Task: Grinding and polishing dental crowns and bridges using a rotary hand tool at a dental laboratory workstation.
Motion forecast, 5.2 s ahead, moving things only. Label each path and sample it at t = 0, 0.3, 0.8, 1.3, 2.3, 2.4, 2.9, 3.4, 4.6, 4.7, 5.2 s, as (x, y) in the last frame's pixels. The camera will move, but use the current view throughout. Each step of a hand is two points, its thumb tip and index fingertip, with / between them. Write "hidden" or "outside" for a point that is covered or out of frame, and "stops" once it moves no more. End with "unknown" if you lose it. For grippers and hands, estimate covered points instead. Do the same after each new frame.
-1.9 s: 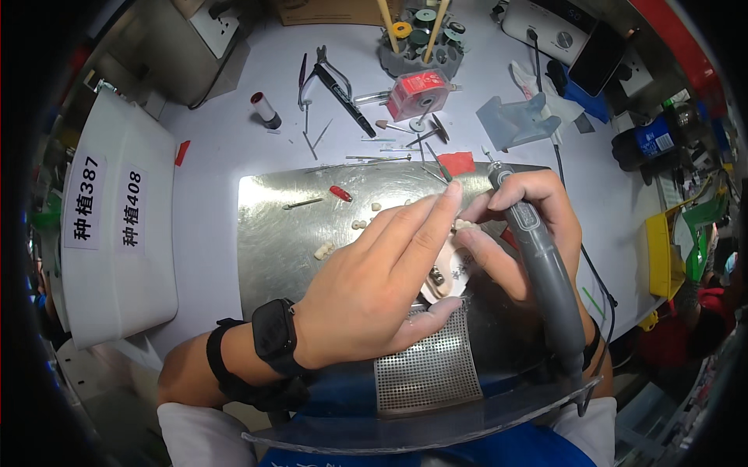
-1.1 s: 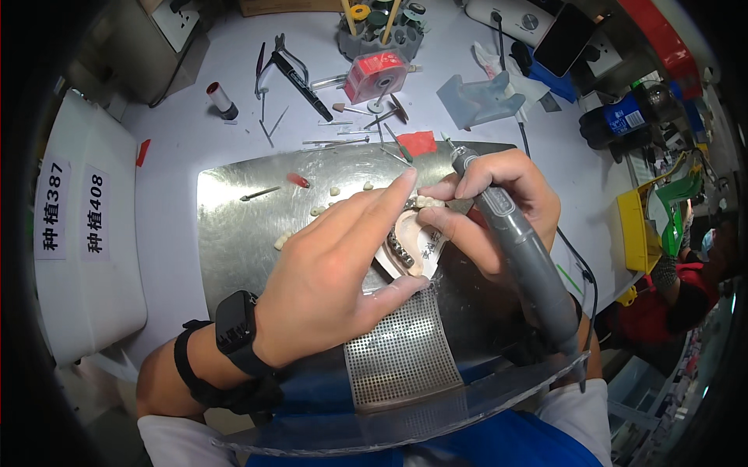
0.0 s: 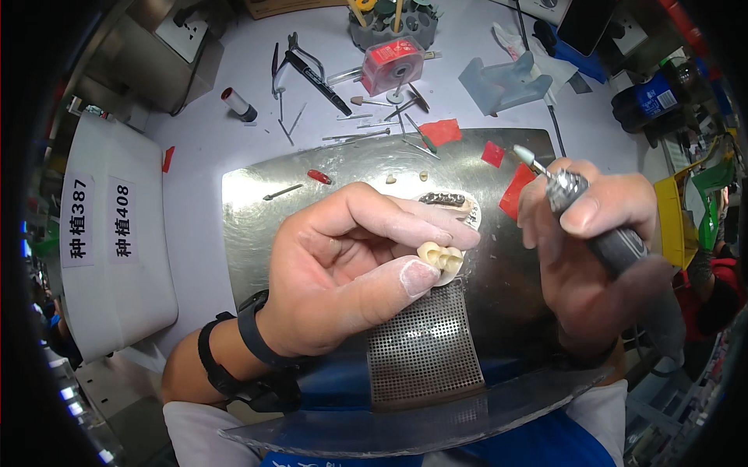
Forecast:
gray rotary handpiece: (625, 257) (607, 299) (607, 311) (605, 310) (595, 285) (594, 274) (598, 282) (603, 289) (612, 296) (612, 298) (610, 285)
ivory three-tooth dental bridge: (441, 259) (432, 242) (440, 255) (442, 257) (440, 241) (439, 236) (438, 241) (435, 238) (436, 226) stops
left hand: (417, 273)/(419, 234) (405, 259)/(420, 220) (418, 279)/(429, 236) (423, 286)/(425, 243) (425, 257)/(434, 213) (424, 253)/(437, 205) (424, 253)/(436, 213) (417, 245)/(419, 211) (416, 235)/(424, 198) (419, 237)/(427, 200) (413, 233)/(426, 195)
right hand: (652, 271)/(571, 232) (534, 309)/(566, 253) (508, 310)/(539, 251) (498, 313)/(533, 252) (513, 264)/(533, 241) (518, 261)/(533, 238) (512, 261)/(529, 244) (520, 269)/(538, 238) (506, 242)/(525, 255) (504, 241)/(522, 256) (502, 237)/(525, 253)

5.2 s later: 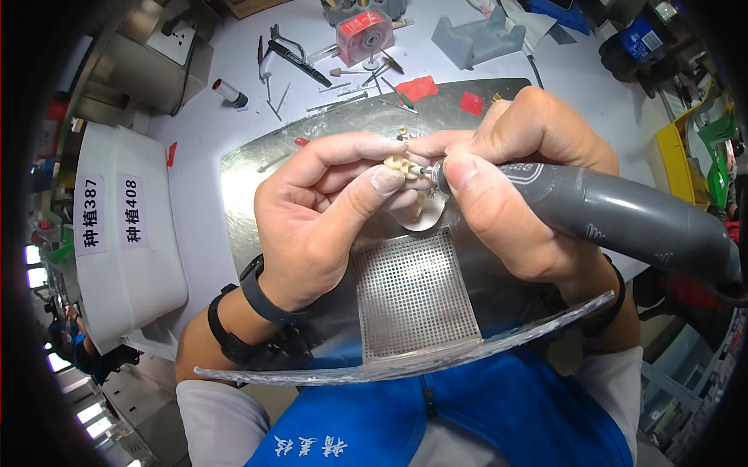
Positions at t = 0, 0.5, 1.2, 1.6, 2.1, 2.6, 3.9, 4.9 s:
gray rotary handpiece: (596, 207) (598, 205) (593, 218) (592, 217) (585, 215) (608, 199) (587, 228) (590, 229)
left hand: (382, 176)/(392, 140) (379, 174)/(386, 139) (384, 174)/(402, 140) (383, 177)/(400, 144) (380, 177)/(397, 144) (364, 179)/(375, 145) (382, 191)/(396, 150) (378, 188)/(378, 148)
right hand: (465, 165)/(491, 178) (468, 165)/(488, 178) (470, 176)/(482, 174) (468, 181)/(474, 175) (467, 181)/(476, 178) (507, 169)/(521, 150) (464, 184)/(477, 180) (460, 193)/(477, 177)

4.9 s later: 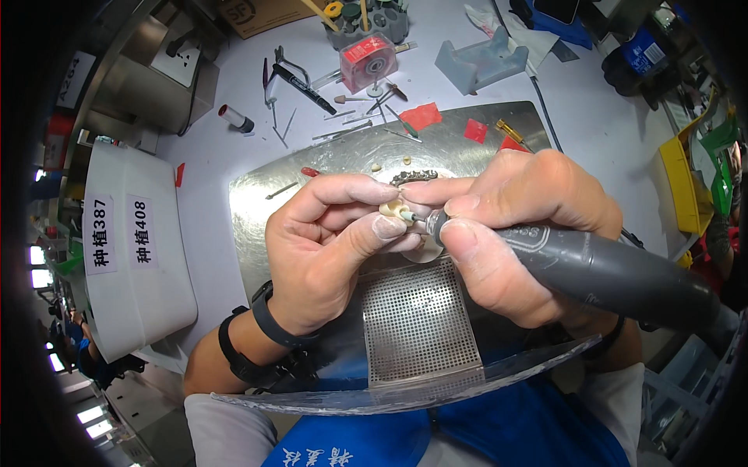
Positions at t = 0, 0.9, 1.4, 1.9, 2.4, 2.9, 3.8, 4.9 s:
gray rotary handpiece: (584, 266) (581, 260) (583, 261) (587, 260) (581, 260) (578, 262) (577, 257) (592, 248)
right hand: (460, 232)/(475, 218) (459, 221)/(471, 217) (462, 225)/(481, 222) (464, 221)/(479, 223) (458, 222)/(474, 224) (458, 219)/(474, 226) (455, 222)/(471, 224) (470, 217)/(489, 219)

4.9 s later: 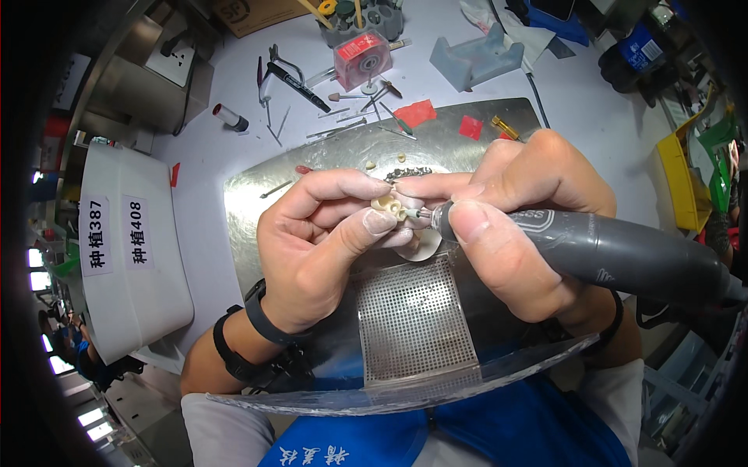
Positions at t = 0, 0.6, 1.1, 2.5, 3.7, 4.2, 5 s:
gray rotary handpiece: (590, 246) (585, 270) (637, 161) (560, 215) (570, 205) (567, 248) (579, 229)
ivory three-tooth dental bridge: (389, 208) (396, 208) hidden (397, 150) (394, 128) (422, 164) (413, 170)
plaster dental model with metal framework: (413, 219) (413, 219) (413, 219) (404, 223) (381, 211) (407, 231) (420, 241)
left hand: (373, 217)/(376, 181) (378, 224)/(381, 190) (334, 189)/(357, 161) (418, 314)/(387, 131) (310, 275)/(346, 95) (373, 284)/(381, 125) (400, 309)/(383, 152)
right hand: (465, 214)/(485, 216) (457, 226)/(470, 227) (566, 108)/(567, 132) (457, 178)/(465, 136) (470, 303)/(489, 124) (434, 299)/(502, 187) (431, 335)/(512, 178)

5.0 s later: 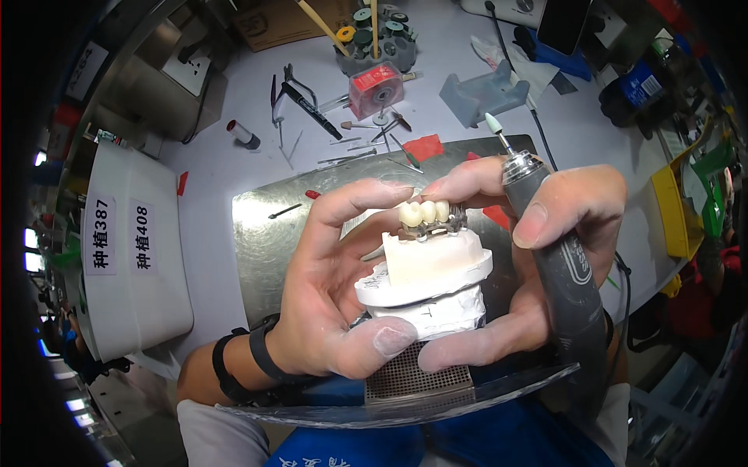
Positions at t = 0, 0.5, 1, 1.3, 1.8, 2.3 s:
gray rotary handpiece: (567, 271) (565, 268) (573, 289) (568, 278) (585, 222) (581, 215)
ivory three-tooth dental bridge: (424, 212) (402, 218) (408, 246) (403, 234) hidden hidden
plaster dental model with metal framework: (425, 274) (403, 276) (409, 303) (406, 295) (421, 255) (413, 241)
left hand: (406, 335)/(394, 189) (366, 323)/(383, 180) (362, 345)/(391, 201) (360, 327)/(406, 200) (419, 299)/(451, 262) (410, 285)/(414, 246)
right hand: (433, 358)/(513, 228) (444, 313)/(530, 212) (449, 359)/(542, 246) (444, 351)/(534, 225) (497, 171)/(501, 143) (491, 152)/(475, 136)

